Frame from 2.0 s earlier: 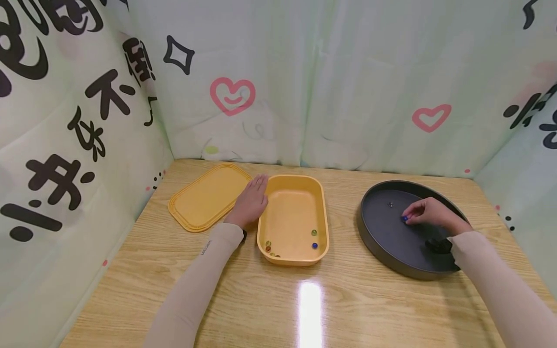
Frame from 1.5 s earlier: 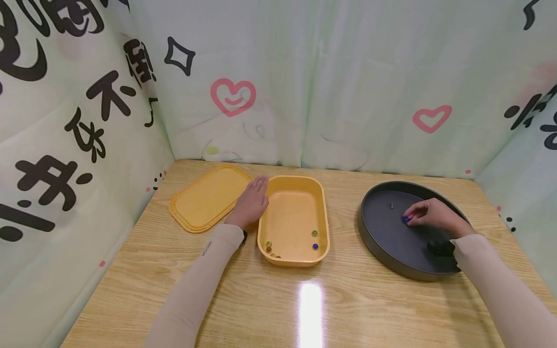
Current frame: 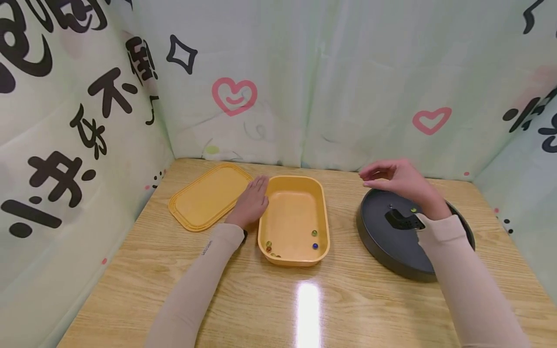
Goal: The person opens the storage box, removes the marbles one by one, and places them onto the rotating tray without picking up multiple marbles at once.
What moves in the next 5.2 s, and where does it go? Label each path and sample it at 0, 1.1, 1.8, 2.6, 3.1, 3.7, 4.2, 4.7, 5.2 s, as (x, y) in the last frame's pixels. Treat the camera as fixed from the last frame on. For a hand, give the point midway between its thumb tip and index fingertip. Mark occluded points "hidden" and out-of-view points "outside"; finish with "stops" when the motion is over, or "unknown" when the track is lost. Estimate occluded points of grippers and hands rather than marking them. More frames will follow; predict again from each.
yellow-green marble: (269, 244) (269, 244) (269, 244) (270, 243) (270, 241) (276, 225) (292, 206) (323, 194) (358, 183)
right hand: (367, 181) (285, 219) (277, 236) (277, 244) (277, 242) (283, 225) (299, 209) (329, 195) (363, 186)

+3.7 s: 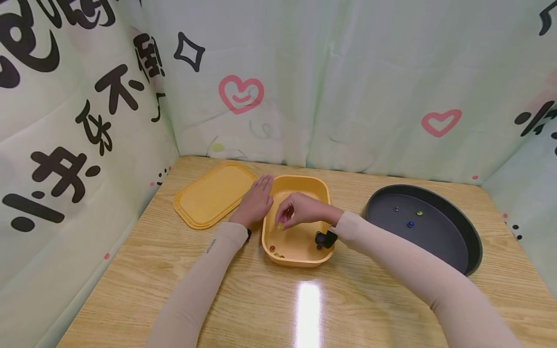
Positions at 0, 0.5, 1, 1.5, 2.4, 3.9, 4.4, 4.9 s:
yellow-green marble: (280, 225) (297, 207) (329, 195) (365, 185) (413, 196) (427, 223) stops
right hand: (287, 225) (304, 209) (334, 196) (370, 188) (416, 197) (430, 223) (435, 220) (435, 206)

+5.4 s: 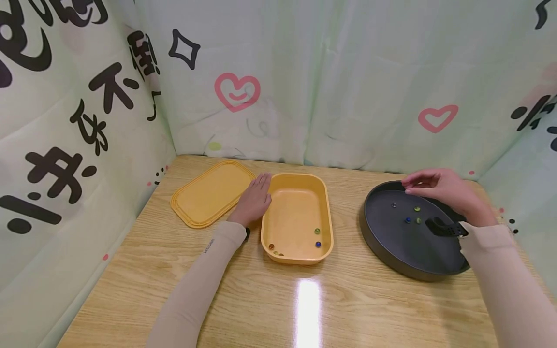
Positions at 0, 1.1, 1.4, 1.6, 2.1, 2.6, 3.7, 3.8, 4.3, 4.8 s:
right hand: (407, 189) (320, 194) (300, 209) (292, 217) (283, 235) (285, 248) (287, 249) (287, 248) (289, 241) (292, 238)

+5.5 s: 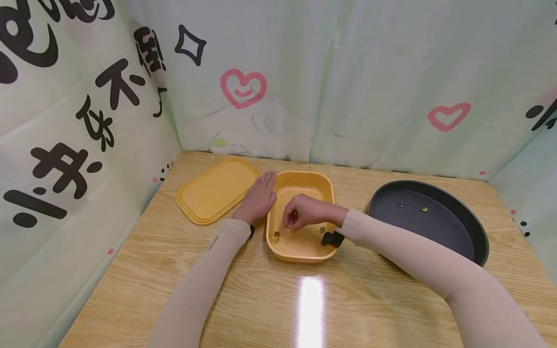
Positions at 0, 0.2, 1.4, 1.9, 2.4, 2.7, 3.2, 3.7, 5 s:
clear glass marble: hidden (288, 222) (402, 203) (406, 217) (410, 217) (409, 220) hidden hidden hidden
right hand: (295, 228) (299, 222) (407, 200) (411, 216) (415, 213) (412, 192) (354, 183) (306, 202) (283, 225)

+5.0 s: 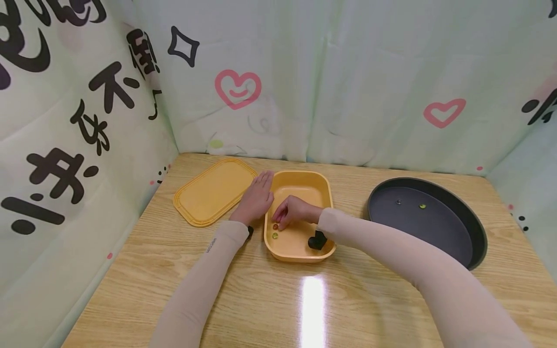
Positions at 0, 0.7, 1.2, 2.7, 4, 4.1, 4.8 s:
red-brown marble: (275, 227) (276, 226) (277, 219) (401, 182) (417, 217) (416, 217) (406, 223)
right hand: (283, 223) (283, 225) (284, 218) (402, 183) (419, 217) (419, 216) (401, 194)

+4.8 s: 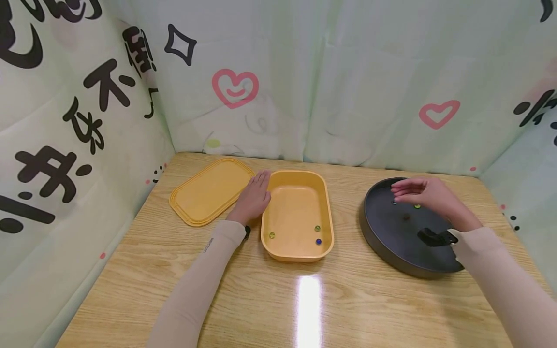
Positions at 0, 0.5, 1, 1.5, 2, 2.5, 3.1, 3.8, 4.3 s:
right hand: (397, 193) (341, 193) (299, 208) (284, 225) (279, 233) (279, 237) (279, 243) (282, 251) (283, 248)

